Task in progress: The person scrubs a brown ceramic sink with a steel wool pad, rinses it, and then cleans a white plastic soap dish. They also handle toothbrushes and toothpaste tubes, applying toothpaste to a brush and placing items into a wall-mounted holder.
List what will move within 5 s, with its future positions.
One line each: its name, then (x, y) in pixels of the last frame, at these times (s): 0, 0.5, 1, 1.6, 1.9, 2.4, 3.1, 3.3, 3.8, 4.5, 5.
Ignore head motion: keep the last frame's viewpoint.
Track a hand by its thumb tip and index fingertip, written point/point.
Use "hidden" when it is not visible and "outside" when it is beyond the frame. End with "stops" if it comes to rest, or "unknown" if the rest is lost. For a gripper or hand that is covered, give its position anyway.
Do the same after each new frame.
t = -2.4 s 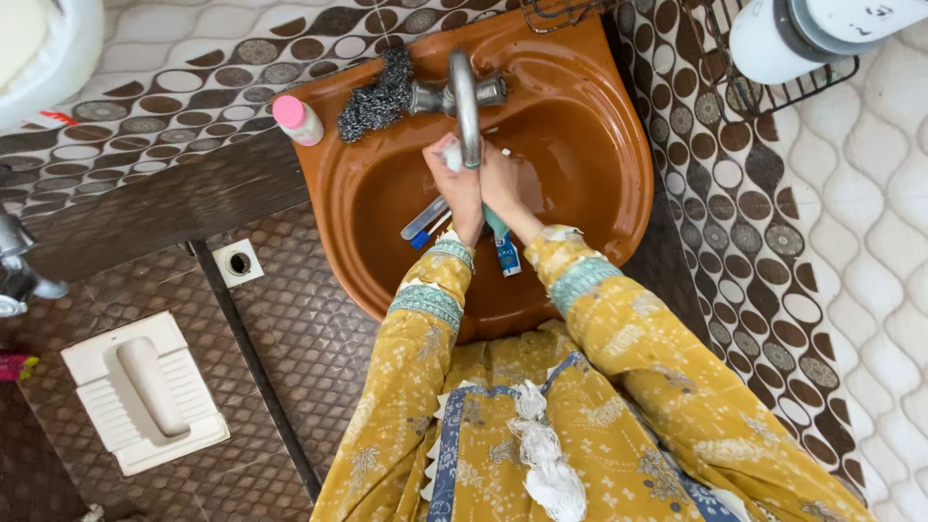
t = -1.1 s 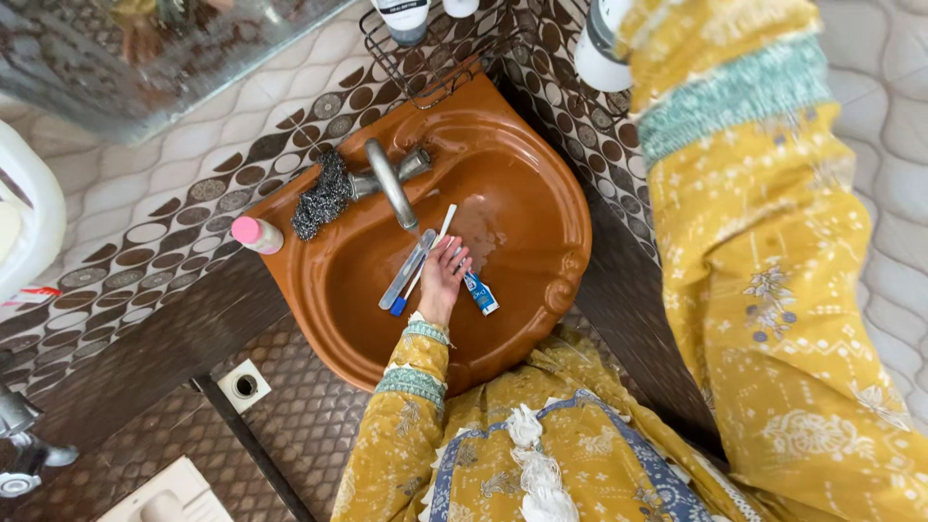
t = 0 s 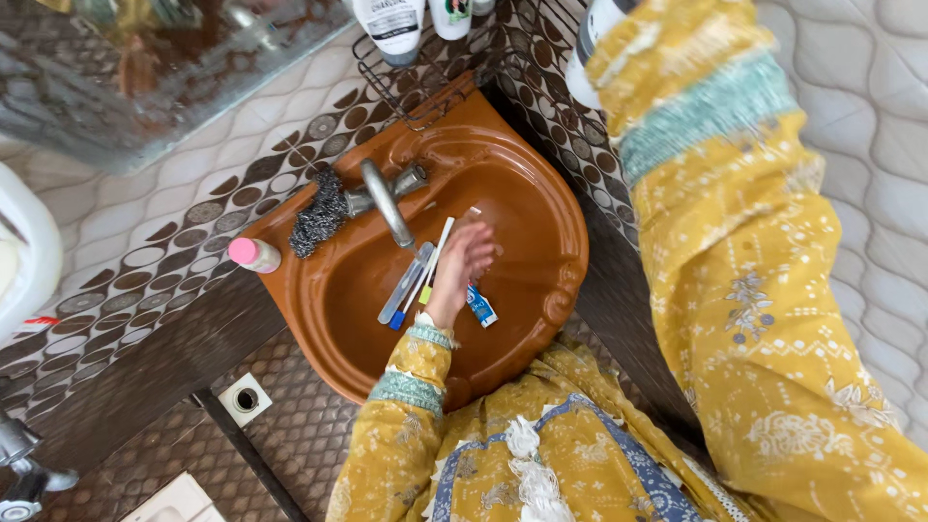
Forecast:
mint green face wash tube: (483, 4) (483, 4) (483, 4) (483, 4) outside outside outside stops
white jar with grey lid: hidden (636, 35) outside outside outside stops
white Lifebuoy shampoo bottle: (451, 16) (451, 16) (451, 16) (451, 16) (451, 16) (451, 16) outside outside (643, 1) outside outside
white charcoal face wash tube: (392, 23) (392, 23) (392, 23) (392, 23) (392, 23) (392, 23) (392, 23) (392, 23) (392, 23) (392, 23) (420, 9)
left hand: (469, 235)/(482, 226) (501, 3)/outside outside outside outside outside (485, 34)/(472, 1) (473, 43)/(458, 9) (595, 53)/outside (601, 58)/outside (512, 76)/(501, 43)

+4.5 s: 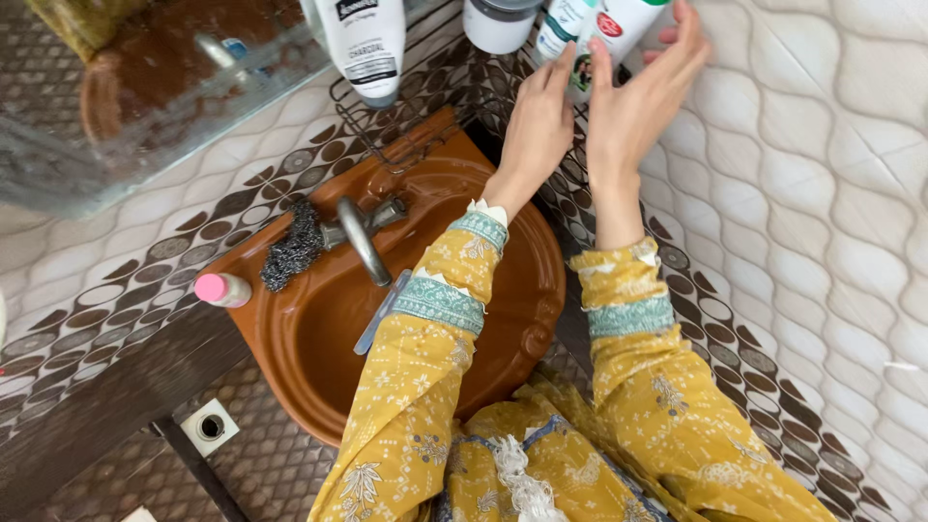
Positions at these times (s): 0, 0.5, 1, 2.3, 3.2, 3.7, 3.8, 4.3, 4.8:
white Lifebuoy shampoo bottle: (612, 32) (595, 52) stops
white charcoal face wash tube: (364, 38) (379, 49) (666, 73) (596, 120) stops
small grey-green scrubber: (425, 306) (425, 306) (425, 306) (425, 306) (425, 306) (420, 300) (419, 299) (413, 293) (399, 274)
long translucent grey case: (378, 316) (378, 316) (378, 316) (378, 316) (368, 299) (385, 285) (383, 303) (392, 317) (385, 318)
left hand: (564, 100)/(565, 40) (475, 117)/(463, 84) (581, 136)/(599, 91) (440, 261)/(444, 249) (380, 303)/(373, 288) (397, 267)/(396, 265) (370, 284)/(374, 278) (396, 313)/(376, 307) (358, 281)/(373, 260)
right hand: (594, 41)/outside (398, 26)/(410, 15) (694, 79)/(716, 63) (463, 235)/(456, 236) (391, 302)/(388, 289) (405, 283)/(401, 284) (404, 291)/(404, 287) (409, 309)/(393, 288) (386, 249)/(375, 261)

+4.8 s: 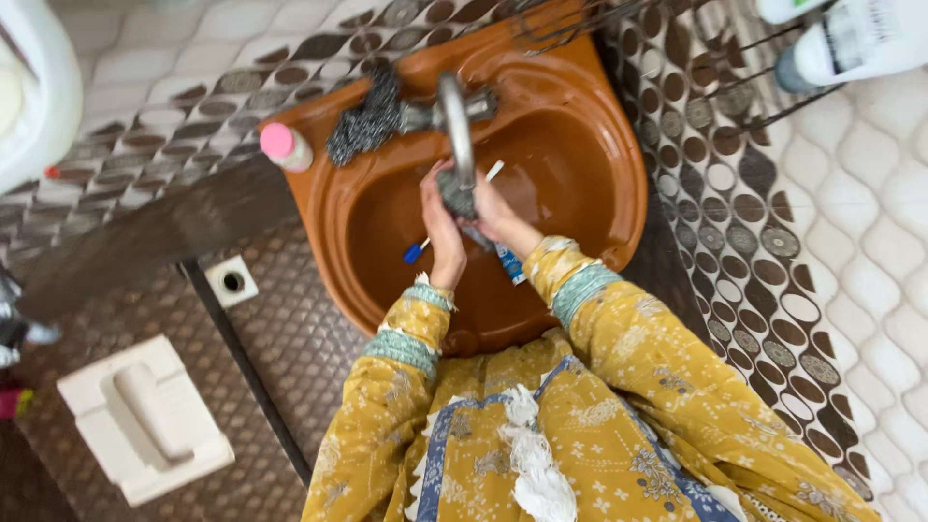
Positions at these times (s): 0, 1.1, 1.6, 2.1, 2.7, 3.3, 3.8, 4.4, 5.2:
large steel wool pad: (367, 117) (367, 117) (368, 130) (452, 220) (424, 220) (415, 222) (424, 223) (425, 221) (368, 265)
small grey-green scrubber: (457, 194) hidden outside hidden hidden hidden hidden hidden hidden
left hand: (431, 184)/(448, 167) (452, 191)/(463, 179) (424, 208)/(435, 196) (417, 213)/(440, 207) (384, 216)/(410, 197) (398, 214)/(401, 203) (413, 214)/(401, 200) (414, 221)/(404, 213) (367, 266)/(364, 264)

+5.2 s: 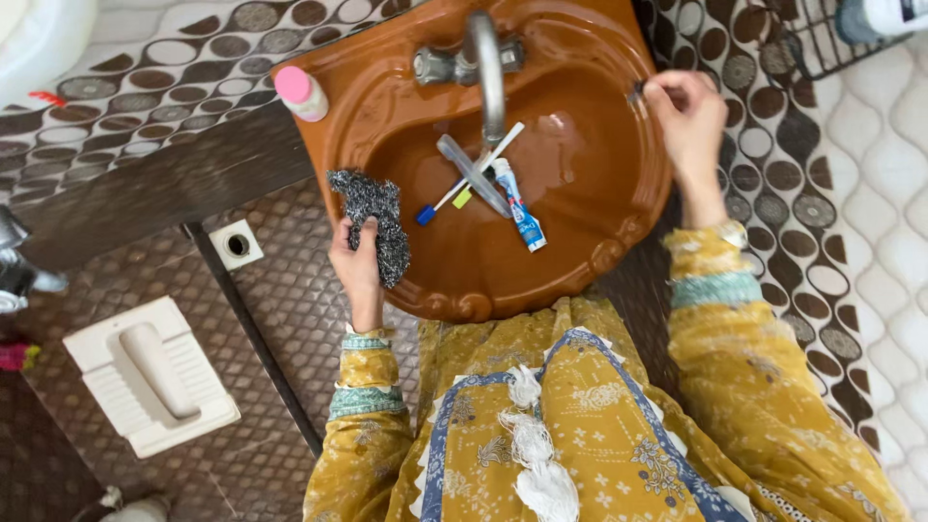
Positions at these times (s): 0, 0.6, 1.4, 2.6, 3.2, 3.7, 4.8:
large steel wool pad: (373, 220) (480, 189) (427, 155) (434, 143) (428, 118) (443, 139) hidden
left hand: (372, 222)/(369, 220) (507, 189)/(502, 185) (444, 156)/(442, 143) (403, 106)/(432, 106) (398, 102)/(419, 90) (402, 104)/(429, 86) (511, 134)/(522, 127)
right hand: (652, 89)/(656, 84) (724, 299)/(746, 283) (501, 148)/(494, 139) (432, 157)/(424, 123) (426, 115)/(426, 83) (427, 146)/(428, 101) unknown

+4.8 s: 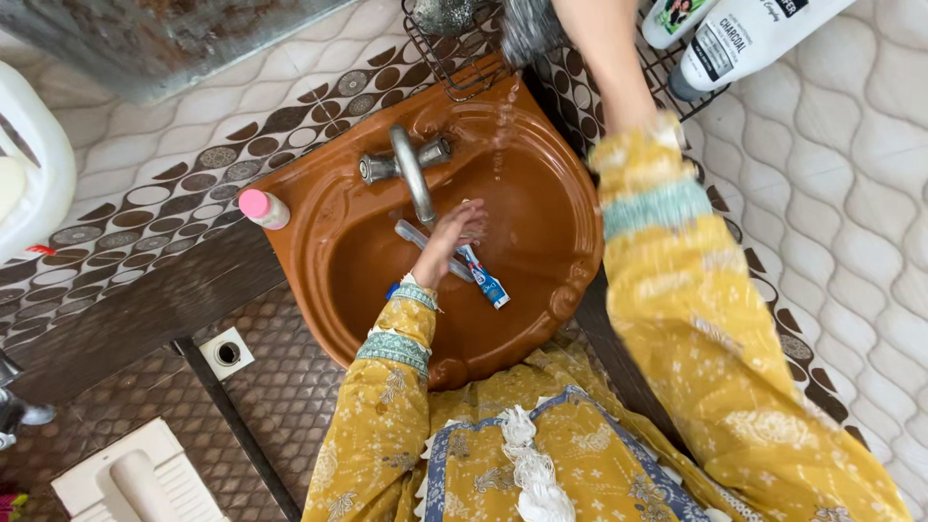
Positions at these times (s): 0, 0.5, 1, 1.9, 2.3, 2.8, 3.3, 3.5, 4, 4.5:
blue toothpaste tube: (484, 278) (484, 278) (484, 278) (475, 275) (448, 273) (410, 285) (422, 285) (426, 294) (429, 277) (425, 289)
left hand: (469, 210)/(480, 202) (472, 217)/(482, 210) (447, 205)/(458, 195) (417, 245)/(415, 239) (430, 241)/(435, 232) (433, 243)/(425, 237) (425, 262)/(424, 251) (425, 271)/(424, 263) (424, 258)/(423, 251) (435, 252)/(435, 248)

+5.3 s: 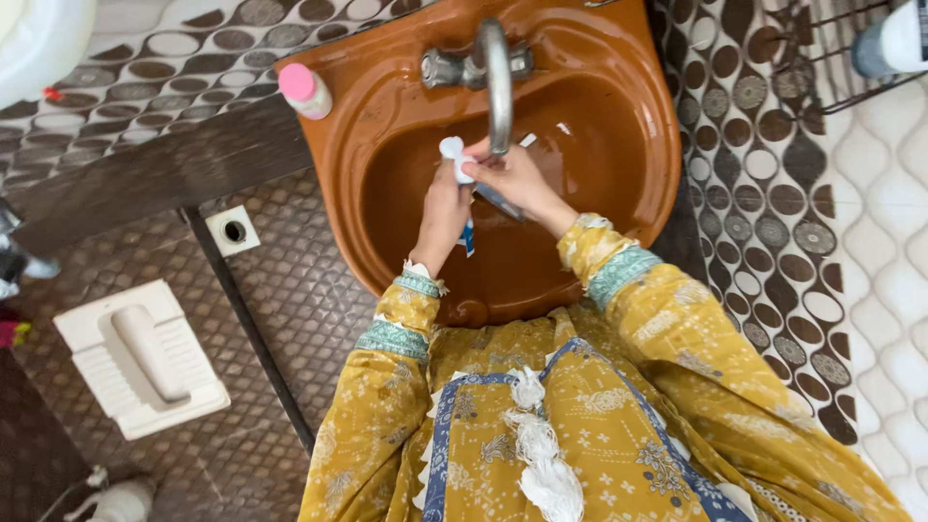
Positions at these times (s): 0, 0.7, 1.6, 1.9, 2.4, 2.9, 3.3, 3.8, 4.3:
blue toothpaste tube: (464, 203) (465, 215) (483, 234) (506, 249) (533, 223) (526, 243) (516, 205) (459, 208) (375, 188)
left hand: (467, 183)/(461, 159) (480, 216)/(488, 189) (503, 204)/(510, 199) (525, 221)/(528, 215) (537, 197)/(539, 176) (509, 207)/(505, 194) (521, 219)/(520, 214) (441, 185)/(439, 177) (361, 159)/(350, 157)
right hand: (471, 164)/(466, 157) (482, 153)/(471, 150) (504, 179)/(492, 161) (524, 214)/(522, 175) (541, 216)/(546, 180) (522, 241)/(523, 238) (526, 207)/(533, 204) (466, 123)/(461, 129) (315, 123)/(309, 53)

